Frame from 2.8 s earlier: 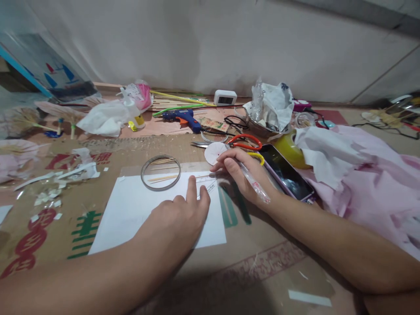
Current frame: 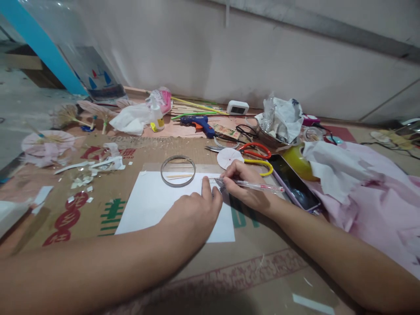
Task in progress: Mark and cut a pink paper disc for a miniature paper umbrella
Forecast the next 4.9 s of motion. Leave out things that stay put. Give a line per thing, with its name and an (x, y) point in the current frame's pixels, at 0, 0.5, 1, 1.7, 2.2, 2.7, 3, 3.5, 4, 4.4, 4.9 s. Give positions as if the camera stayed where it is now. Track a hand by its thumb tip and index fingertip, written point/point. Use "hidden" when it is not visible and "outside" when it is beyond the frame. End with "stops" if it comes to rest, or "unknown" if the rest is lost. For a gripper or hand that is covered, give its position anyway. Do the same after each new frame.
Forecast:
clear pen with red ink: (251, 186) (250, 184) (253, 176) (266, 168) (265, 168) (269, 170) (271, 175) (273, 173) (267, 187) (254, 196) (246, 189)
left hand: (201, 208)/(214, 189) (203, 204)/(212, 189) (202, 177)/(201, 180) (169, 154)/(166, 156) (171, 156)/(171, 159) (173, 165)/(172, 168) (172, 174)/(169, 176) (171, 168)/(171, 175) (210, 171)/(206, 171) (212, 182)/(210, 182) (205, 209)/(217, 190)
right hand: (223, 180)/(227, 181) (223, 179)/(228, 180) (225, 176)/(232, 176) (241, 155)/(240, 158) (238, 157)/(240, 160) (240, 158)/(241, 161) (242, 163)/(243, 164) (245, 161)/(246, 164) (241, 167)/(232, 162) (229, 176)/(229, 181) (228, 174)/(226, 176)

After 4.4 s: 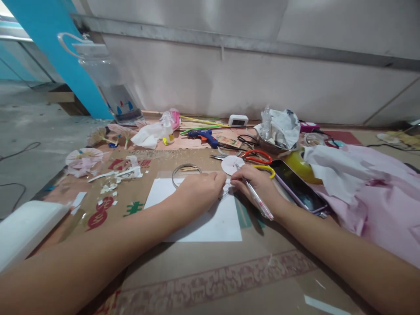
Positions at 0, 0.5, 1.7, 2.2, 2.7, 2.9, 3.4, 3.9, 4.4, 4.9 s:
clear pen with red ink: (256, 197) (249, 192) (255, 202) (253, 204) (253, 206) (256, 199) (255, 202) (254, 203) stops
left hand: (217, 185)/(215, 186) (212, 211)/(222, 194) (217, 210)/(227, 193) (217, 213)/(225, 197) (218, 213)/(223, 201) (216, 213)/(227, 194) (216, 212)/(228, 192) (215, 211)/(225, 195) stops
right hand: (232, 179)/(232, 184) (231, 178)/(229, 181) (229, 185)/(224, 180) (227, 187)/(222, 185) (227, 192)/(220, 186) (233, 180)/(230, 179) (230, 183)/(228, 183) (229, 185)/(226, 185) stops

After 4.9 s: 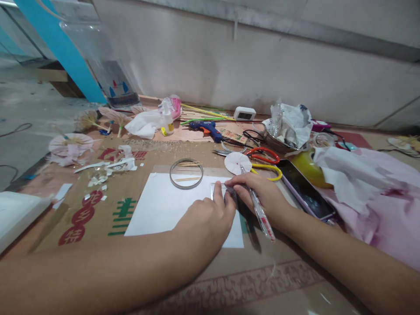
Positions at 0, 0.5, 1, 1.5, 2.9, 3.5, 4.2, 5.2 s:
clear pen with red ink: (259, 211) (259, 212) (258, 211) (257, 210) (253, 211) (253, 211) (279, 195) (282, 177)
left hand: (217, 213)/(227, 193) (218, 215)/(226, 195) (217, 214)/(226, 195) (217, 213)/(226, 195) (217, 212)/(224, 196) (215, 209)/(222, 196) (212, 210)/(225, 193) (206, 212)/(225, 195)
right hand: (234, 187)/(228, 186) (234, 188)/(228, 186) (233, 188)/(228, 186) (233, 188)/(226, 187) (231, 190)/(223, 188) (231, 190)/(223, 188) (251, 173)/(236, 174) (253, 162)/(252, 161)

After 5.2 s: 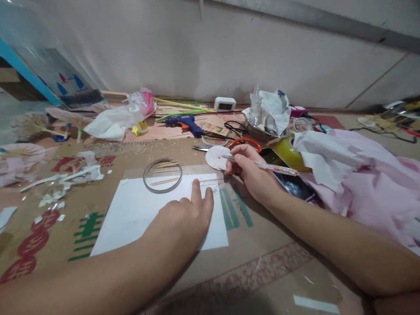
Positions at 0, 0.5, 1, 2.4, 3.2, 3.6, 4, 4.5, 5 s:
clear pen with red ink: (262, 166) (263, 168) (254, 182) (262, 162) (263, 165) (263, 167) (265, 171) (262, 176) (253, 181)
right hand: (233, 155)/(232, 154) (231, 156)/(231, 155) (224, 167)/(216, 161) (242, 145)/(231, 150) (239, 147)/(236, 153) (239, 148)/(236, 151) (231, 158)/(237, 157) (230, 161)/(235, 158) (227, 166)/(218, 161)

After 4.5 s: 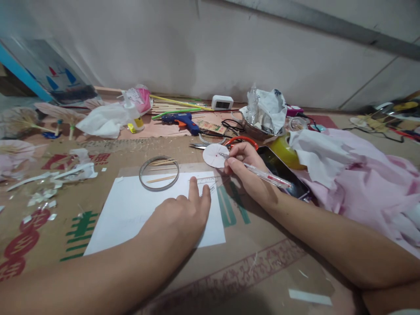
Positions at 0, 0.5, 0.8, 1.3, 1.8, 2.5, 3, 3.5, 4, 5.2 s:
clear pen with red ink: (259, 173) (250, 178) (246, 179) (246, 179) (260, 165) (260, 166) (259, 166) (255, 169) (252, 171) (239, 184)
right hand: (227, 158)/(232, 156) (224, 163)/(215, 159) (219, 168)/(212, 161) (218, 168)/(212, 161) (239, 143)/(230, 148) (237, 145)/(230, 149) (236, 146)/(230, 148) (223, 161)/(231, 173) (219, 164)/(227, 176) (213, 181)/(209, 173)

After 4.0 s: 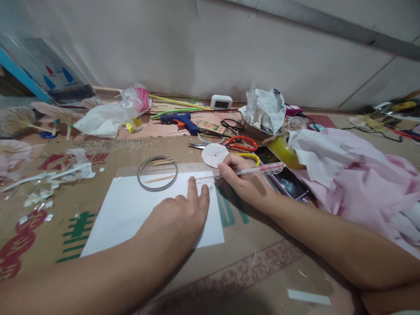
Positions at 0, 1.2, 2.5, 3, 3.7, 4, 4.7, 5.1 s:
clear pen with red ink: (251, 171) (238, 184) (238, 179) stops
right hand: (217, 164)/(226, 176) (211, 181)/(208, 173) (209, 180)/(210, 181) stops

